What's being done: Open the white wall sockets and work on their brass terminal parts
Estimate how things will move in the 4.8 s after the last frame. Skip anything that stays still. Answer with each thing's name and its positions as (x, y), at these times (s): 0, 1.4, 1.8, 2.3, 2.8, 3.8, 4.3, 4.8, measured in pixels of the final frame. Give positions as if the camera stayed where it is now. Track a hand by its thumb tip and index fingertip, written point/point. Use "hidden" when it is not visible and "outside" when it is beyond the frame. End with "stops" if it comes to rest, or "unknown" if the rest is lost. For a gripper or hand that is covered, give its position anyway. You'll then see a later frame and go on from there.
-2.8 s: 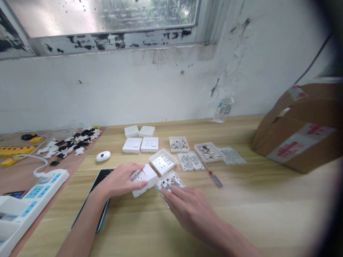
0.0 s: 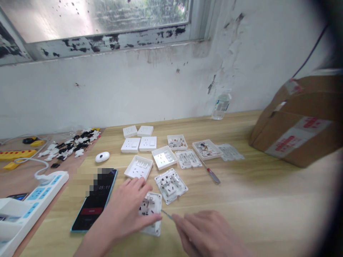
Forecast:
white socket inner plate: (150, 213) (162, 202) (157, 203) (156, 206) (158, 207) (158, 212) (155, 204) (147, 208)
teal screwdriver: (171, 218) (199, 196) (197, 201) (179, 196) (171, 197) (141, 186) (165, 193) (149, 204)
left hand: (158, 215)/(152, 192) (164, 214)/(168, 191) (158, 218)/(158, 188) (153, 232)/(151, 184) (155, 234)/(155, 188) (154, 227)/(157, 191) (153, 226)/(154, 185) (151, 223)/(156, 193)
right hand: (183, 226)/(178, 228) (193, 197)/(183, 195) (190, 201)/(181, 199) (171, 198)/(169, 197) (161, 200)/(164, 204) (137, 193)/(140, 185) (160, 198)/(161, 194) (146, 212)/(147, 214)

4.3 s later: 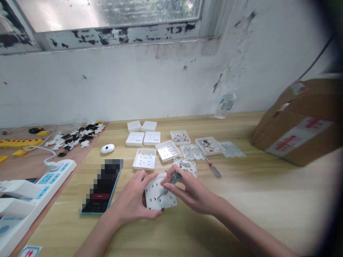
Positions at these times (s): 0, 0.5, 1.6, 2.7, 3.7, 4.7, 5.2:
white socket inner plate: (160, 193) (153, 196) (157, 195) (155, 190) (154, 185) (151, 184) (150, 184)
teal screwdriver: (173, 181) (156, 191) (179, 189) (178, 227) (169, 229) (166, 211) (172, 208)
left hand: (159, 212)/(160, 176) (157, 210)/(161, 183) (161, 214)/(166, 180) (150, 204)/(163, 179) (147, 198)/(157, 176) (144, 197)/(154, 176) (144, 197)/(154, 176)
right hand: (167, 186)/(168, 183) (154, 197)/(155, 200) (177, 197)/(169, 191) (184, 230)/(164, 223) (169, 226)/(157, 217) (171, 211)/(161, 213) (175, 210)/(159, 209)

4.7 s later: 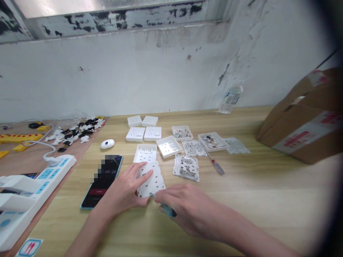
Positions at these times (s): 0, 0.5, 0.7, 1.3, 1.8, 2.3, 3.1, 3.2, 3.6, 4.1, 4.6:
teal screwdriver: (167, 208) (172, 205) (171, 203) (169, 196) (180, 195) (175, 214) (176, 225) (176, 214) (170, 203) (176, 212) (185, 196)
left hand: (144, 193)/(154, 172) (144, 193)/(154, 172) (144, 194)/(154, 173) (146, 194)/(155, 173) (145, 194)/(155, 172) (146, 198)/(157, 175) (151, 199)/(158, 176) (150, 199)/(158, 175) (148, 196)/(159, 175) (149, 194)/(157, 174) (151, 197)/(157, 174)

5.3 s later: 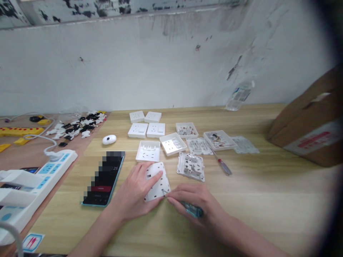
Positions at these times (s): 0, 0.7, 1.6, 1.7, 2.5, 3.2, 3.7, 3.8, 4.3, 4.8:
white socket inner plate: (156, 181) (155, 180) (156, 178) (156, 178) (157, 180) (158, 179) (156, 179) (156, 179) (156, 178) (157, 173)
teal screwdriver: (189, 207) hidden (188, 183) (188, 185) (173, 197) (185, 207) (164, 194) (164, 194) (162, 192) (181, 190)
left hand: (160, 194)/(163, 173) (158, 191)/(164, 171) (153, 192)/(160, 170) (154, 193)/(160, 170) (156, 193)/(164, 165) (158, 192)/(165, 165) (154, 189)/(161, 163) (155, 189)/(161, 163) (154, 189)/(161, 164) (154, 186)/(163, 161)

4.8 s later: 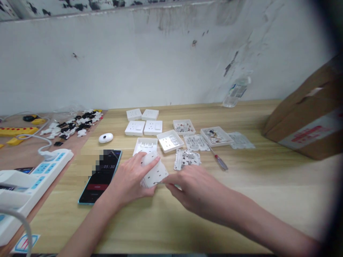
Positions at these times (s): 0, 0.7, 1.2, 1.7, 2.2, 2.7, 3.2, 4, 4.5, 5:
white socket inner plate: (154, 170) (137, 153) (169, 191) (181, 193) stops
teal screwdriver: (176, 186) (177, 182) (244, 209) stops
red-handled screwdriver: (218, 158) (218, 158) (218, 158) (225, 150) (201, 164) (176, 135) (176, 137) (170, 143) (168, 141) (163, 141)
small brass terminal: hidden (145, 194) hidden hidden hidden (146, 142) (151, 139) (149, 138) (148, 137) (146, 138)
left hand: (151, 182)/(160, 158) (133, 159)/(134, 138) (174, 213)/(167, 180) (165, 201)/(163, 180) (143, 192)/(146, 191) (149, 138)/(147, 134) (153, 140)/(152, 136) (149, 138)/(149, 135) (147, 137)/(146, 134) (146, 137)/(145, 132)
right hand: (171, 183)/(175, 193) (191, 191)/(180, 187) (220, 167)/(217, 162) (226, 154)/(229, 156) (205, 170)/(201, 166) (177, 137)/(178, 136) (181, 137)/(175, 137) (171, 143)/(167, 145) (168, 146)/(163, 145) (163, 142)/(164, 149)

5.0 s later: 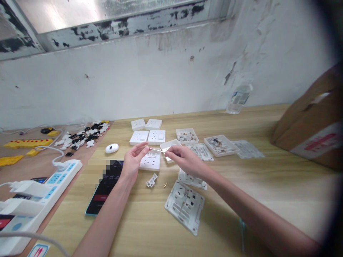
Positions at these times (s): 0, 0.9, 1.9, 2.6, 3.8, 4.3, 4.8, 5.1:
red-handled screwdriver: (166, 152) (167, 153) (168, 154) (168, 155) (168, 156) (170, 159) (175, 151) (178, 149)
left hand: (150, 148)/(148, 143) (152, 150)/(152, 147) (153, 151)/(154, 149) (153, 152)/(154, 149) (152, 152)/(153, 149) (152, 154)/(156, 153) (162, 171)/(163, 171) (170, 182)/(166, 182)
right hand: (166, 153)/(167, 160) (166, 154)/(167, 160) (168, 154)/(168, 161) (168, 154)/(168, 162) (167, 157)/(169, 159) (169, 159)/(169, 162) (172, 151)/(171, 154) (175, 148)/(173, 151)

